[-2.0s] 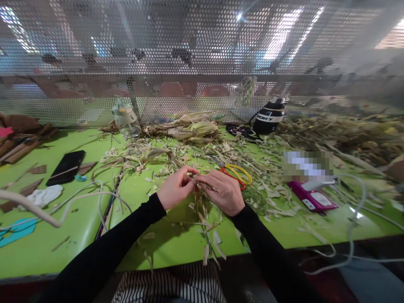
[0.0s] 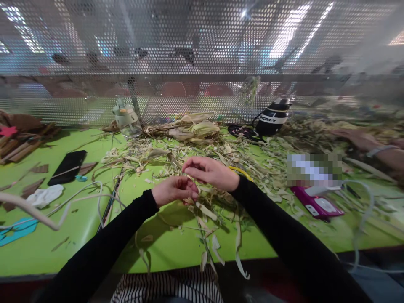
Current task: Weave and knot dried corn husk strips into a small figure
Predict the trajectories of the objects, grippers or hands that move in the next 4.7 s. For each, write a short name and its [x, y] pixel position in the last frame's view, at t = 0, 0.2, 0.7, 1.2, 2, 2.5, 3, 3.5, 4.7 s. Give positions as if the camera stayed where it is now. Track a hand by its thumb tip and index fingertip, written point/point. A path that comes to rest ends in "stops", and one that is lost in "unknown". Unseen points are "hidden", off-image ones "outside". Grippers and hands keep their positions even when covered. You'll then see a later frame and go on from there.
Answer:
woven corn husk figure: [196, 199] [197, 197] [194, 186] [194, 194] [195, 189] [195, 190] [195, 189] [192, 195] [193, 191]
left hand: [201, 196]/[196, 193] [199, 187]/[194, 188] [195, 180]/[190, 181] [196, 189]/[188, 187] [190, 186]/[197, 180] [193, 185]/[195, 182] [189, 179]/[185, 184] [194, 179]/[188, 191] [195, 187]/[190, 188]
right hand: [185, 170]/[184, 172] [180, 150]/[177, 147] [197, 179]/[197, 181] [194, 190]/[196, 193] [197, 187]/[195, 188] [198, 186]/[199, 188] [200, 183]/[202, 185] [197, 192]/[197, 195] [196, 187]/[197, 188]

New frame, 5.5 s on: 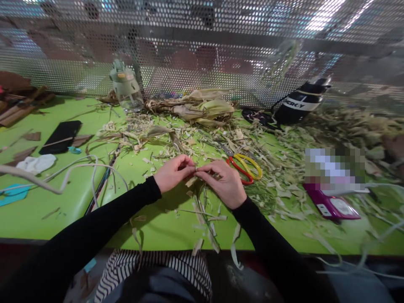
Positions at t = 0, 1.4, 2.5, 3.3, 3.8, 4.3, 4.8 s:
woven corn husk figure: [194, 178] [197, 173] [197, 174] [198, 176] [201, 169] [201, 164] [195, 155]
left hand: [199, 168]/[192, 168] [201, 172]/[199, 168] [199, 168]/[196, 169] [197, 163]/[190, 165] [196, 161]/[197, 158] [200, 161]/[194, 159] [197, 156]/[190, 153]
right hand: [198, 172]/[199, 173] [200, 170]/[199, 175] [201, 170]/[201, 174] [207, 175]/[208, 183] [218, 158]/[221, 170] [214, 143]/[215, 153] [202, 153]/[202, 151]

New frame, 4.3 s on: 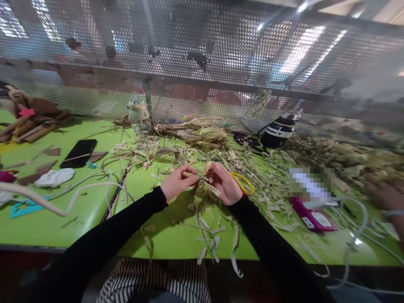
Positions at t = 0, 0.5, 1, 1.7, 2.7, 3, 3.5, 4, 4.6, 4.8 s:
woven corn husk figure: [202, 179] [197, 172] [199, 181] [196, 181] [192, 172] [190, 169] [194, 171] stops
red and yellow scissors: [241, 181] [241, 181] [241, 181] [230, 181] [229, 176] [218, 182] stops
left hand: [202, 176]/[196, 175] [199, 173]/[193, 170] [197, 179]/[193, 176] [193, 170]/[191, 169] [191, 164]/[187, 164] [189, 162]/[185, 163] [195, 169]/[190, 170] stops
right hand: [212, 163]/[213, 170] [203, 170]/[202, 169] [200, 178]/[201, 178] [231, 183]/[235, 180] [219, 179]/[227, 178] [209, 185]/[215, 182] [209, 191]/[214, 187] [210, 191]/[214, 187] [209, 189]/[217, 190] [210, 188]/[218, 190]

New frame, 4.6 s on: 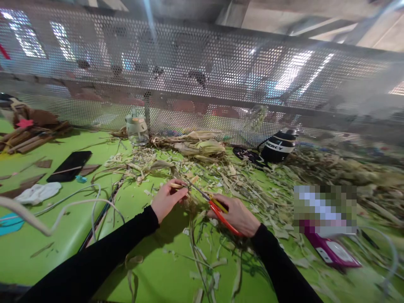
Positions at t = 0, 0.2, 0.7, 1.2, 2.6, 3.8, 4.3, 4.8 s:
woven corn husk figure: [189, 189] [189, 188] [191, 197] [190, 193] [191, 193] [194, 198] [185, 186] [187, 189]
red and yellow scissors: [215, 206] [215, 206] [222, 190] [215, 205] [218, 201] [230, 192] hidden hidden
left hand: [189, 188]/[185, 187] [189, 187]/[185, 187] [191, 192]/[188, 190] [189, 190]/[186, 188] [189, 188]/[187, 185] [193, 200]/[193, 188] [186, 183]/[184, 175] [188, 188]/[186, 178]
right hand: [206, 210]/[215, 210] [206, 209]/[215, 211] [223, 194]/[225, 188] [207, 216]/[210, 196] [214, 203]/[218, 201] [236, 199]/[236, 193] unknown

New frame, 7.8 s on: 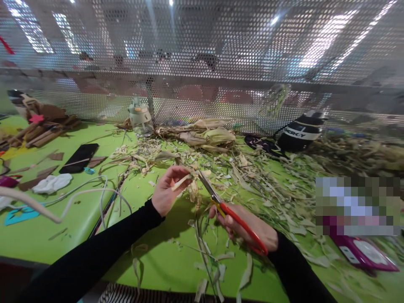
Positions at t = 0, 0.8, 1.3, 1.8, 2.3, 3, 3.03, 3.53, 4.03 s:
red and yellow scissors: [224, 207] [225, 209] [241, 194] [228, 214] [225, 213] [222, 211] [222, 211] [223, 212] [238, 187]
right hand: [223, 216]/[212, 219] [219, 216]/[227, 224] [243, 196]/[226, 200] [231, 227]/[217, 221] [226, 228]/[216, 227] [222, 221]/[221, 227] [223, 221]/[221, 227] [225, 223]/[225, 228] [230, 189]/[240, 190]

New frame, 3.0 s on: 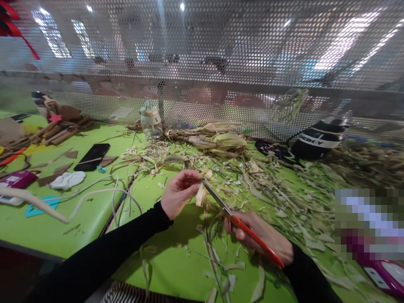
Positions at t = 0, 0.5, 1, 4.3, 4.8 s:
woven corn husk figure: [203, 187] [199, 186] [205, 186] [203, 193] [202, 196]
red and yellow scissors: [235, 220] [235, 222] [250, 195] [248, 208] [248, 208]
left hand: [202, 185]/[199, 178] [200, 182]/[197, 176] [200, 181]/[200, 176] [200, 184]/[192, 186] [202, 187]/[195, 187]
right hand: [236, 231]/[232, 236] [238, 233]/[236, 238] [241, 197]/[251, 198] unknown

